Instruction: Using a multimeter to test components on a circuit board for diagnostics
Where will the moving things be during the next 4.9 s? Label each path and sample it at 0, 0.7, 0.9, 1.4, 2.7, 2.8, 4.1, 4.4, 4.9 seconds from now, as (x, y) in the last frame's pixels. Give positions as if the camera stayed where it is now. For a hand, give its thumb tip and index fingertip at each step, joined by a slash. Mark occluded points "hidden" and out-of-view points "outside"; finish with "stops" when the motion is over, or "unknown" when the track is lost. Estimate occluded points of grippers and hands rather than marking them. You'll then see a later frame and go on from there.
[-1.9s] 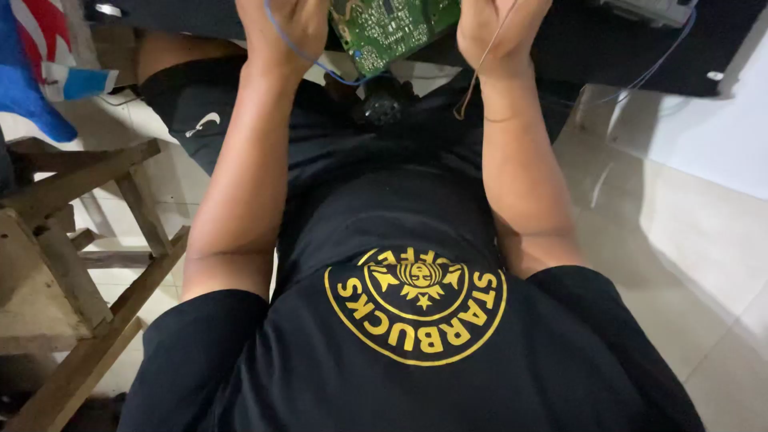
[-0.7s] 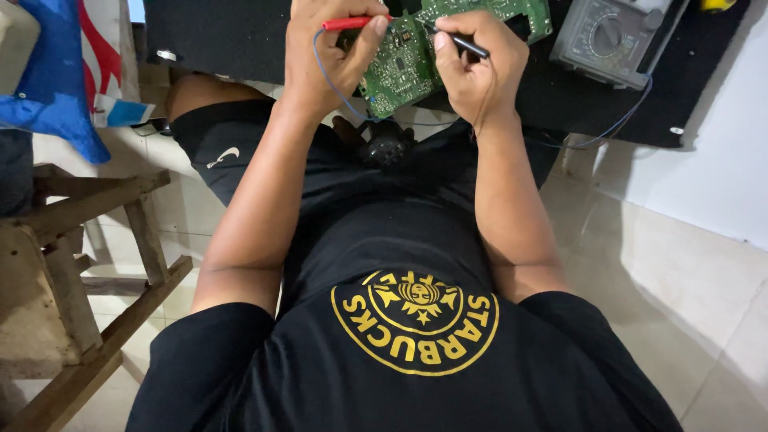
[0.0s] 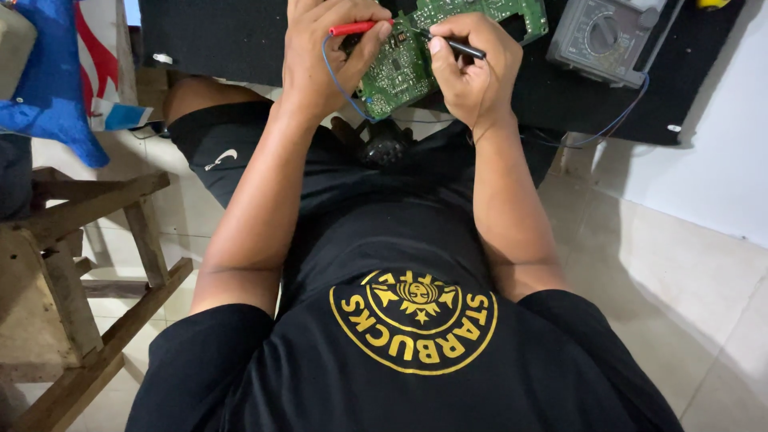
left hand: (386, 31)/(384, 20) (384, 32)/(384, 21) (386, 30)/(384, 21) (383, 29)/(382, 21) (383, 31)/(382, 23) (383, 31)/(382, 22) (382, 33)/(383, 23) (383, 33)/(382, 22) (374, 33)/(373, 31)
right hand: (435, 41)/(436, 34) (433, 44)/(434, 39) (434, 43)/(434, 38) (432, 46)/(431, 39) (435, 48)/(434, 41) (434, 47)/(434, 41) (436, 48)/(435, 43) (432, 52)/(433, 46) (431, 55)/(430, 50)

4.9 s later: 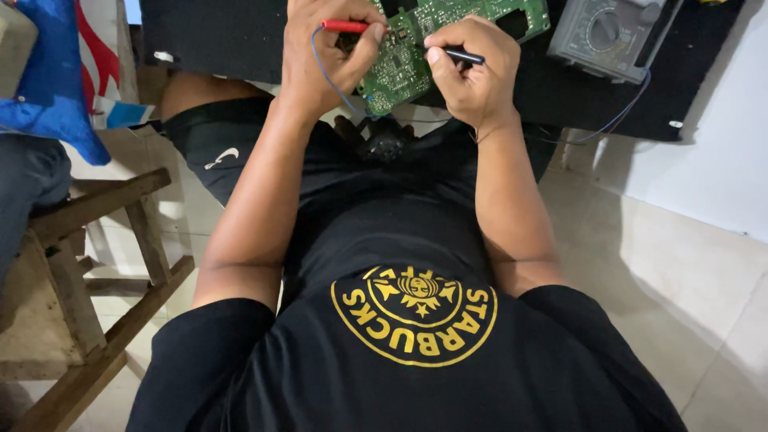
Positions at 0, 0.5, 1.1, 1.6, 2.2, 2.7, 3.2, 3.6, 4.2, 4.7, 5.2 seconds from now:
red multimeter probe: (348, 26) (330, 27) outside (347, 31) (344, 26) stops
black multimeter probe: (457, 55) (438, 55) (441, 31) (464, 50) (448, 34) stops
left hand: (375, 32)/(374, 29) (360, 40)/(356, 31) (336, 5)/outside (371, 38)/(373, 25) (368, 35)/(369, 29) stops
right hand: (432, 53)/(430, 48) (411, 51)/(409, 44) (422, 26)/(420, 16) (442, 43)/(440, 37) (428, 33)/(427, 19) (427, 30)/(426, 16) (427, 33)/(426, 20) (428, 33)/(427, 22) (428, 34)/(426, 20) (425, 33)/(425, 20) (433, 30)/(429, 19)

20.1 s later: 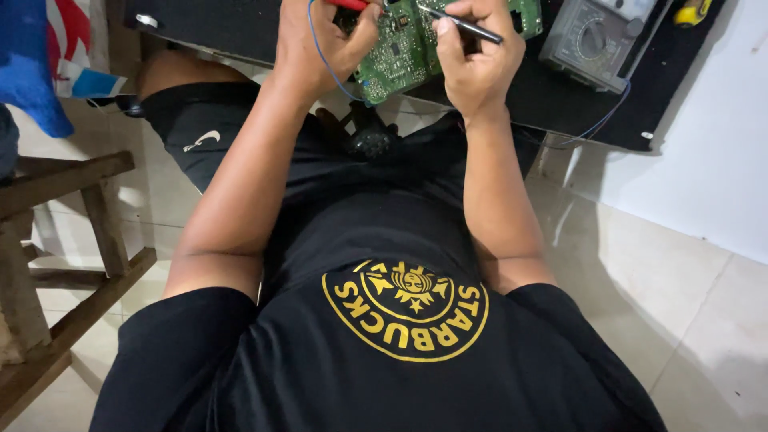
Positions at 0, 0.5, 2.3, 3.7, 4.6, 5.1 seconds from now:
black multimeter probe: (470, 28) (464, 23) (456, 19) (454, 23) stops
right hand: (442, 22)/(450, 14) (436, 17)/(435, 7) (426, 14)/(429, 20) stops

